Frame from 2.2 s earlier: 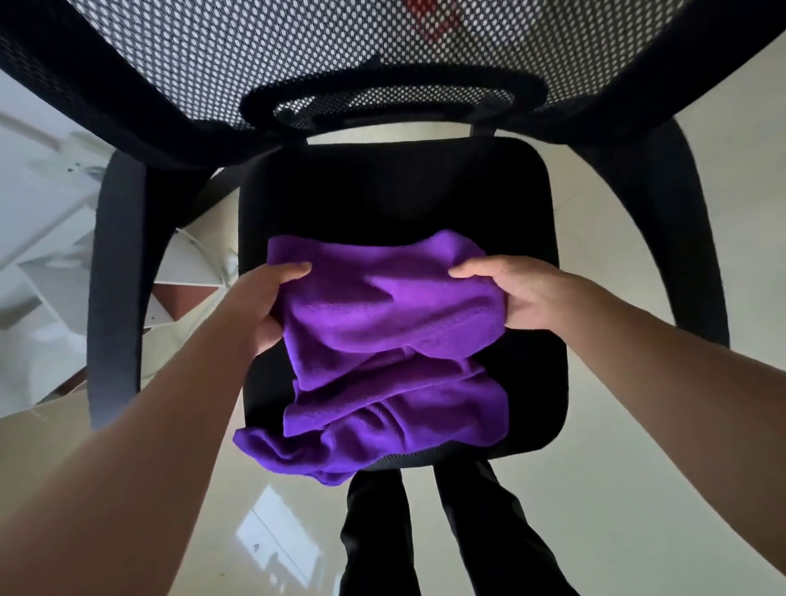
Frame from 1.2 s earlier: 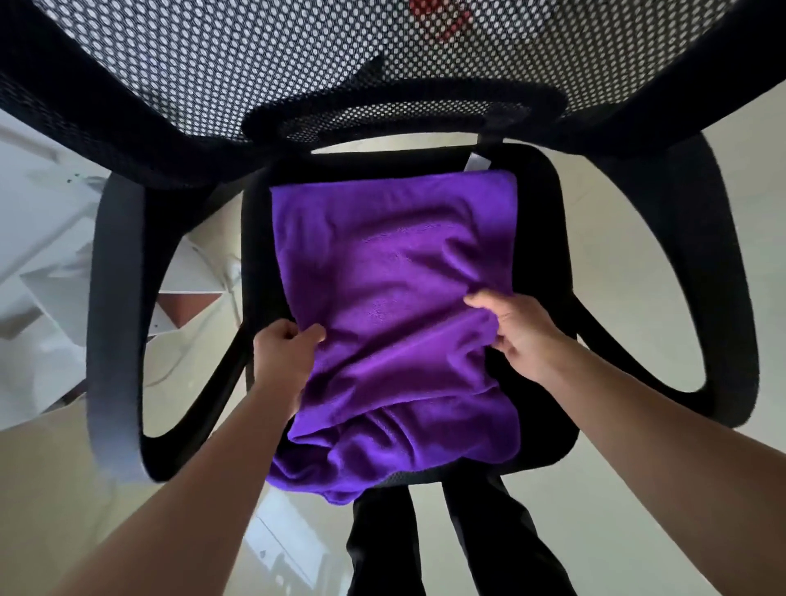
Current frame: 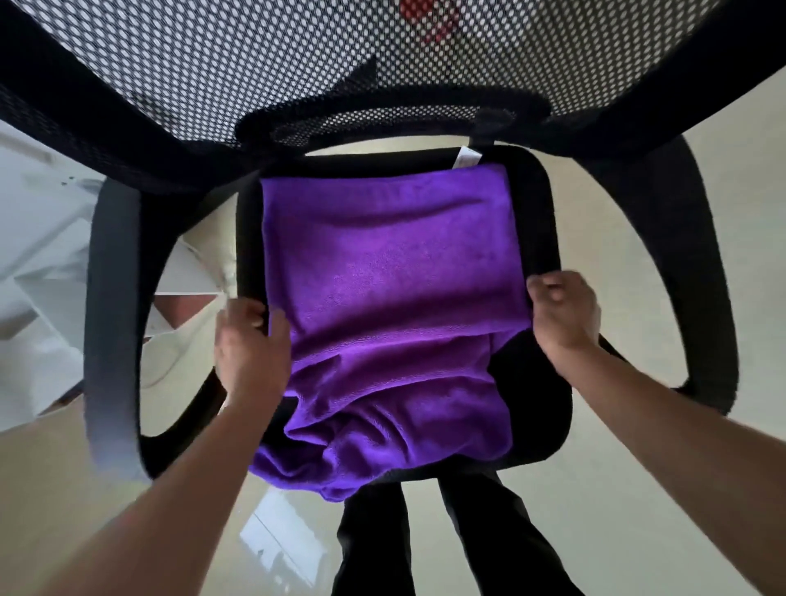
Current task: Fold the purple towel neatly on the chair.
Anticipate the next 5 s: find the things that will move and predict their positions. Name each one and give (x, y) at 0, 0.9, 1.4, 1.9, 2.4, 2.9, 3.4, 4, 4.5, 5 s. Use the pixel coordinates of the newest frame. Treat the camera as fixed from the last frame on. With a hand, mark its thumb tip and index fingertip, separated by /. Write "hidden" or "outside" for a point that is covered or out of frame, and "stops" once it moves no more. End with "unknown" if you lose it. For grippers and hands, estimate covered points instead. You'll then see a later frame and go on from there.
purple towel: (393, 326) (415, 408) (398, 380) (399, 364) (400, 375) (398, 334) (402, 386) (402, 500) outside outside
left hand: (276, 310)/(262, 310) (317, 552)/(318, 539) (274, 377)/(269, 379) (333, 493)/(328, 504) (328, 446)/(316, 438) (348, 440)/(321, 453) (322, 513)/(309, 516) outside outside outside
right hand: (532, 273)/(536, 282) (512, 508)/(516, 501) (532, 347)/(525, 340) (478, 459)/(512, 471) (501, 385)/(509, 389) (502, 389)/(516, 386) (519, 449)/(520, 453) outside outside outside

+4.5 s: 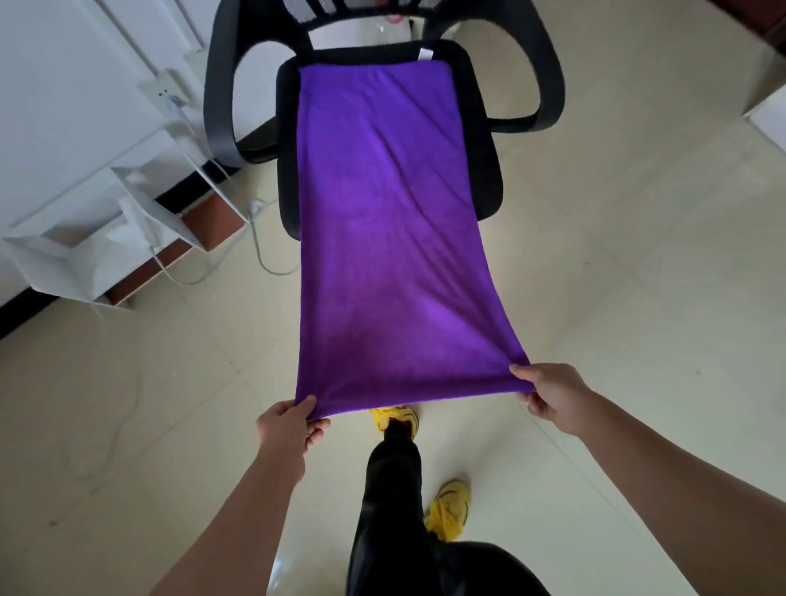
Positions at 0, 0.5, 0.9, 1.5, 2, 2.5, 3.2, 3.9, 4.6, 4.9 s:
purple towel: (393, 246) (389, 239) (373, 134) (382, 125) (386, 157) (385, 147) (383, 158) (383, 153) (379, 136) (380, 132)
left hand: (315, 401)/(310, 407) (292, 372)/(287, 361) (292, 174)/(282, 161) (283, 60)/(287, 60) (323, 114)/(312, 115) (324, 108)/(323, 94) (315, 92)/(309, 91) (315, 171)/(299, 173) (303, 190)/(298, 204) (297, 183)/(292, 191)
right hand: (507, 369)/(517, 377) (517, 330)/(522, 320) (523, 164)/(518, 128) (470, 53)/(475, 75) (448, 84)/(451, 91) (448, 77)/(454, 96) (453, 82)/(459, 102) (466, 163)/(471, 173) (482, 167)/(485, 178) (497, 158)/(502, 162)

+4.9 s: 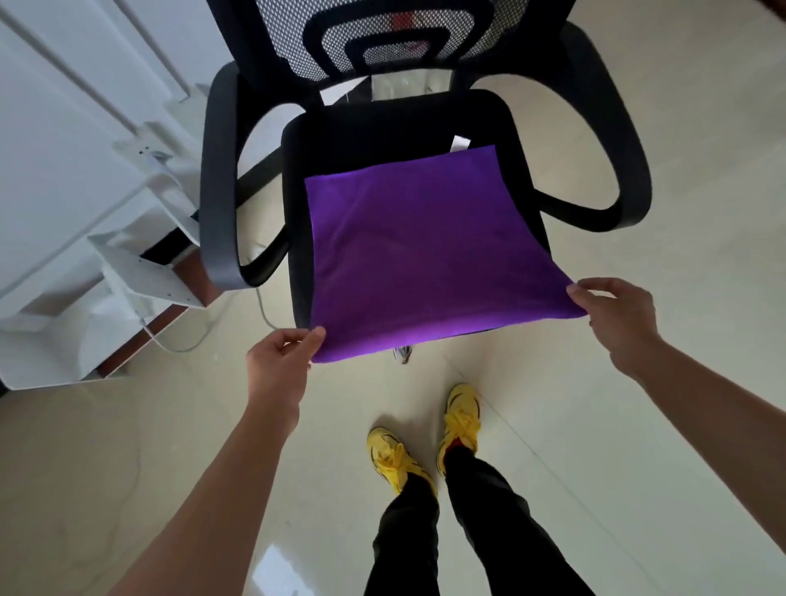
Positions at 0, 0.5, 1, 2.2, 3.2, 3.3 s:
purple towel: (424, 256) (430, 292) (427, 252) (422, 229) (429, 236) (431, 234)
left hand: (323, 328)/(317, 341) (345, 401)/(330, 400) (318, 299)/(313, 284) (353, 208)/(352, 197) (435, 272)/(428, 197) (436, 265)/(425, 195)
right hand: (569, 283)/(573, 285) (560, 355)/(570, 350) (565, 249)/(567, 232) (489, 181)/(485, 177) (490, 228)/(506, 232) (495, 226)/(504, 230)

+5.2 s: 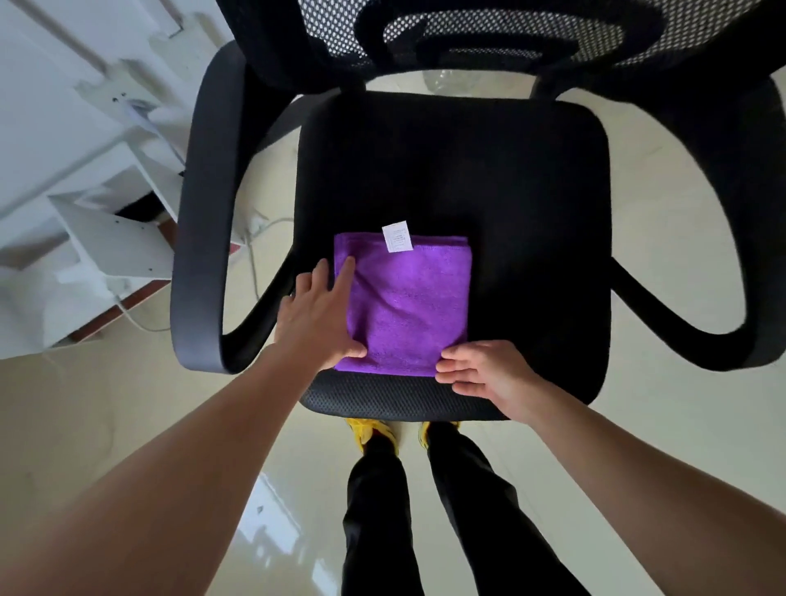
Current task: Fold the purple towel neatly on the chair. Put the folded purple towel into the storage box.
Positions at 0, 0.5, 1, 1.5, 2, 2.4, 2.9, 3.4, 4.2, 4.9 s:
purple towel: (405, 305) (423, 307) (486, 306) (451, 318) (450, 311) (453, 320) (509, 446) outside hidden hidden
left hand: (366, 352)/(347, 252) (403, 261)/(418, 254) (457, 194)/(435, 246) (404, 287)/(401, 249) (392, 293)/(418, 284) (395, 284)/(443, 255) (423, 407)/(442, 390) outside unknown
right hand: (451, 353)/(443, 363) (447, 339)/(466, 342) (519, 335)/(519, 303) (467, 395)/(462, 379) (452, 381)/(458, 354) (463, 362)/(477, 327) (517, 475)/(529, 437) outside unknown

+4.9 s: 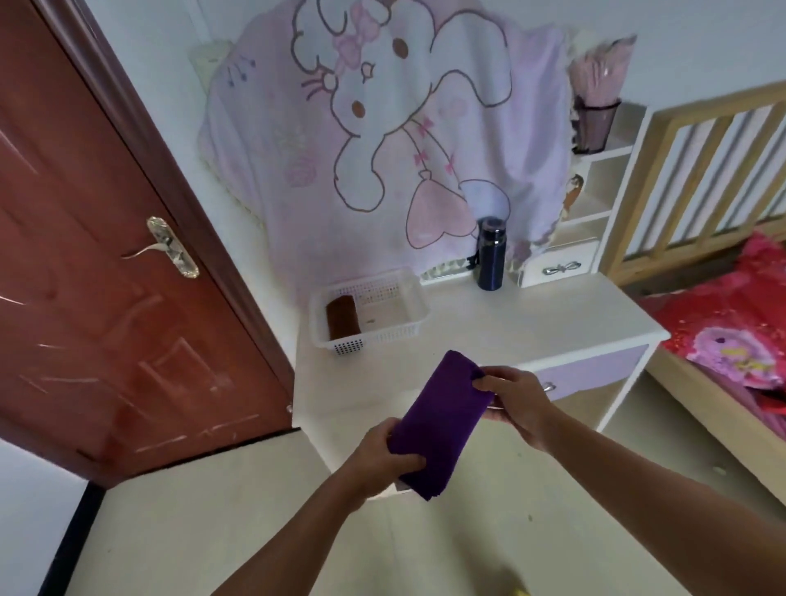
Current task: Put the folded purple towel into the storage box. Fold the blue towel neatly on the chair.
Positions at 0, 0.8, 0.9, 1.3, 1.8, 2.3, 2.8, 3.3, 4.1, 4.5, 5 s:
purple towel: (440, 423) (367, 268) (366, 273) (366, 296) (363, 290) (364, 299) (367, 284) hidden hidden hidden hidden
left hand: (421, 468)/(417, 437) (370, 298)/(356, 290) (371, 303)/(356, 294) (373, 320)/(357, 315) (369, 309)/(370, 314) (373, 320)/(373, 332) (325, 408)/(318, 414) outside unknown
right hand: (477, 389)/(471, 378) (375, 251)/(380, 250) (373, 260)/(379, 256) (368, 294)/(375, 293) (368, 287)/(372, 285) (365, 305)/(359, 300) (315, 336)/(301, 338) outside unknown

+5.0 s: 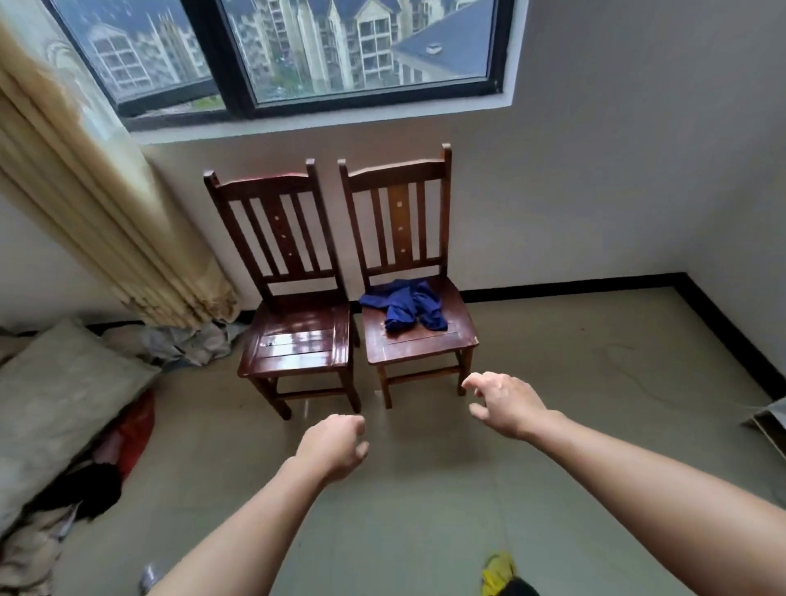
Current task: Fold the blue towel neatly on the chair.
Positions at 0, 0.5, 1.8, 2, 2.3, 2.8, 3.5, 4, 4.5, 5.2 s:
blue towel: (407, 304) (407, 304) (404, 303) (406, 300) (413, 304) (411, 302) (347, 296) (304, 319) (304, 311) (320, 320)
left hand: (367, 439)/(361, 433) (385, 316)/(380, 319) (398, 304)/(393, 305) (388, 308)/(387, 303) (384, 317)/(375, 320) (375, 316)/(376, 313) (296, 327)/(296, 322) (247, 346)/(247, 344) (291, 312)/(290, 311) (394, 336)/(388, 336)
right hand: (471, 403)/(463, 384) (454, 294)/(449, 288) (423, 315)/(428, 313) (440, 308)/(446, 307) (454, 296)/(453, 294) (422, 281)/(424, 280) (332, 273)/(327, 273) (283, 299)/(276, 299) (347, 290)/(345, 289) (410, 315)/(409, 313)

